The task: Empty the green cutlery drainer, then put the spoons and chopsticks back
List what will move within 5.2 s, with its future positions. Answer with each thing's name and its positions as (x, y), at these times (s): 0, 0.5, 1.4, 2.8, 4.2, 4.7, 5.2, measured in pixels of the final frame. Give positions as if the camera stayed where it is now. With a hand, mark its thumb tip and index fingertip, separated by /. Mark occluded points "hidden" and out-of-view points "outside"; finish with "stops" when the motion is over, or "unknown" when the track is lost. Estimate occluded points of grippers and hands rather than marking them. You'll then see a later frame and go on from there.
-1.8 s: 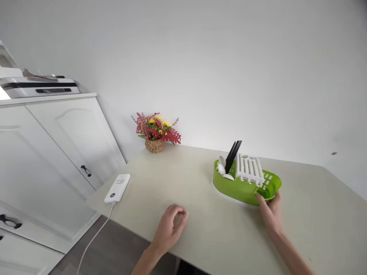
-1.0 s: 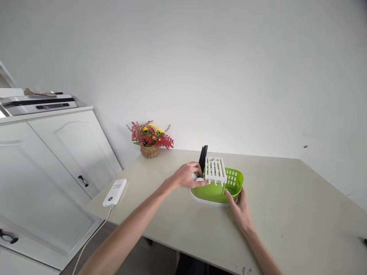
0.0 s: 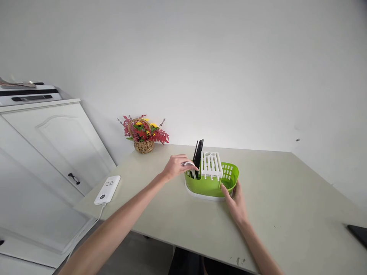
white soup spoon: (189, 169) (187, 160) (159, 165) (145, 188) (144, 184) stops
white soup spoon: hidden (189, 160) (162, 165) hidden (145, 185) stops
white soup spoon: (193, 169) (193, 160) (166, 157) (158, 181) (154, 181) stops
bundle of black chopsticks: (198, 158) (198, 158) (198, 158) (198, 158) (164, 154) (161, 192) (157, 196)
left hand: (198, 168)/(194, 168) (197, 150)/(189, 154) (168, 146)/(160, 153) (166, 174)/(160, 175) (161, 128)/(163, 130) (175, 169)/(173, 169) (168, 173)/(167, 172)

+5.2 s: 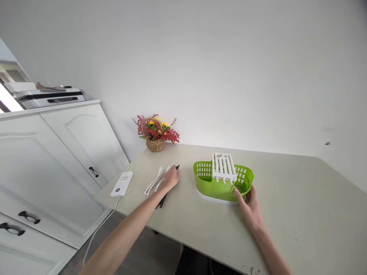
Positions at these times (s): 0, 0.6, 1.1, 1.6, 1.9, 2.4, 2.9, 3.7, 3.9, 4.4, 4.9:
green cutlery drainer: (222, 183) (222, 183) (222, 182) (194, 153) (181, 152) stops
white soup spoon: (156, 181) (156, 181) (156, 181) (156, 181) (156, 181) (156, 181) (156, 181) (156, 181) (156, 181) (159, 177) (159, 173)
bundle of black chopsticks: (167, 191) (175, 194) (172, 189) stops
left hand: (178, 170)/(177, 169) (185, 169)/(185, 165) (245, 182)/(236, 161) (195, 146)/(197, 136) (180, 145)/(181, 136) (217, 206)/(216, 195) (211, 205)/(211, 215) (209, 214)/(211, 225) (186, 208)/(189, 216) (156, 181)/(150, 178) (158, 176)/(157, 180)
right hand: (235, 189)/(243, 177) (234, 189)/(242, 178) (235, 190)/(243, 178) (237, 191)/(250, 182) (236, 191)/(246, 182) (234, 195)/(234, 188) (235, 195)/(231, 194) (237, 209)/(234, 203) (242, 218)/(238, 210) stops

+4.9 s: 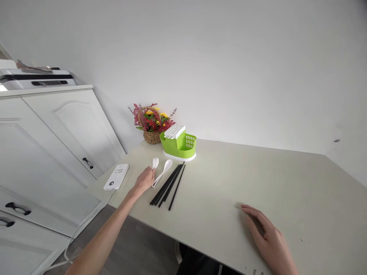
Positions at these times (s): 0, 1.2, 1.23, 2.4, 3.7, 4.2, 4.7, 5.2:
white soup spoon: (154, 167) (172, 165) (175, 164) (226, 188) (210, 189) stops
white soup spoon: (156, 167) (174, 165) (177, 165) (228, 189) (218, 194) stops
white soup spoon: (164, 170) (176, 165) (179, 165) (230, 190) (226, 198) stops
bundle of black chopsticks: (169, 185) (169, 185) (169, 185) (169, 185) (168, 176) (205, 178) (288, 211) (267, 211)
left hand: (154, 170)/(153, 174) (171, 170)/(169, 175) (175, 171)/(172, 176) (226, 200)/(224, 200) (162, 188)/(165, 182) (206, 190)/(206, 192) (265, 239)/(260, 222) (201, 160)/(203, 158)
right hand: (247, 219)/(242, 210) (246, 219)/(241, 210) (246, 219)/(241, 210) (248, 216)/(242, 209) (247, 217)/(241, 210) (231, 209)/(234, 189) (274, 194)/(278, 220) (258, 185)/(263, 200)

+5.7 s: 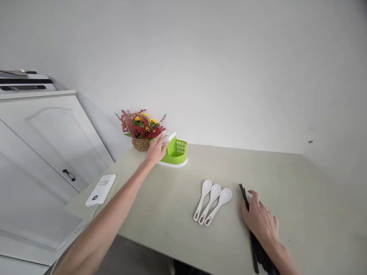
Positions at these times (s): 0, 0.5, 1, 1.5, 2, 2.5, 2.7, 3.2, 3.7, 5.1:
green cutlery drainer: (170, 151) (202, 155) (227, 161) stops
pair of black chopsticks: hidden hidden hidden hidden hidden hidden hidden (262, 229) (262, 230) (269, 188)
left hand: (167, 142)/(168, 136) (206, 146)/(207, 141) (235, 154)/(236, 147) (186, 172)/(183, 181) (188, 175)/(182, 183) (187, 174)/(181, 182) (187, 174)/(182, 182) (187, 175)/(183, 183) (186, 176)/(182, 186) (188, 178)/(183, 188)
right hand: (246, 201)/(248, 193) (249, 202)/(250, 195) (254, 206)/(255, 200) (265, 216)/(264, 214) (268, 220)/(285, 238) (256, 213)/(266, 227) (257, 211)/(262, 224) (255, 210)/(260, 212) (257, 210)/(259, 212) (267, 192)/(272, 199)

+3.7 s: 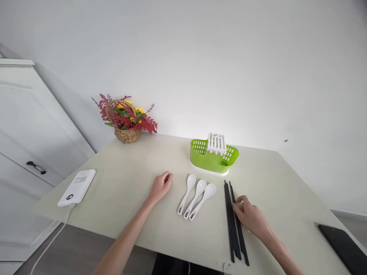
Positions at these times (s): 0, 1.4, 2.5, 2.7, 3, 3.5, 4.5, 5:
pair of black chopsticks: (239, 222) (251, 190) (247, 191) (258, 186) (239, 174) (211, 165) (202, 140) (201, 145)
left hand: (173, 174)/(169, 184) (175, 177)/(170, 186) (175, 177)/(170, 186) (174, 177)/(169, 185) (193, 180)/(199, 185) (196, 182)/(199, 195) (180, 170)/(179, 183) (179, 173)/(178, 185)
right hand: (236, 205)/(237, 206) (248, 193)/(251, 198) (241, 194)/(248, 201) (248, 190)/(253, 196) (233, 173)/(233, 181) (222, 149)/(225, 162) (204, 128)/(209, 134) (203, 140)/(210, 139)

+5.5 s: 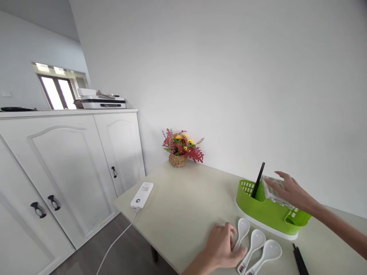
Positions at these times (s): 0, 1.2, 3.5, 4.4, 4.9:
white soup spoon: (240, 236) (231, 217) (231, 224) (233, 223) (234, 223)
bundle of black chopsticks: (300, 261) (300, 261) outside outside outside
left hand: (245, 252)/(237, 239) (226, 224)/(229, 221) (226, 236)/(228, 231) (229, 233)/(230, 229) (230, 233)/(231, 229)
right hand: (267, 178)/(273, 173) (297, 260)/(286, 258) (301, 270)/outside (306, 270)/outside (310, 270)/outside

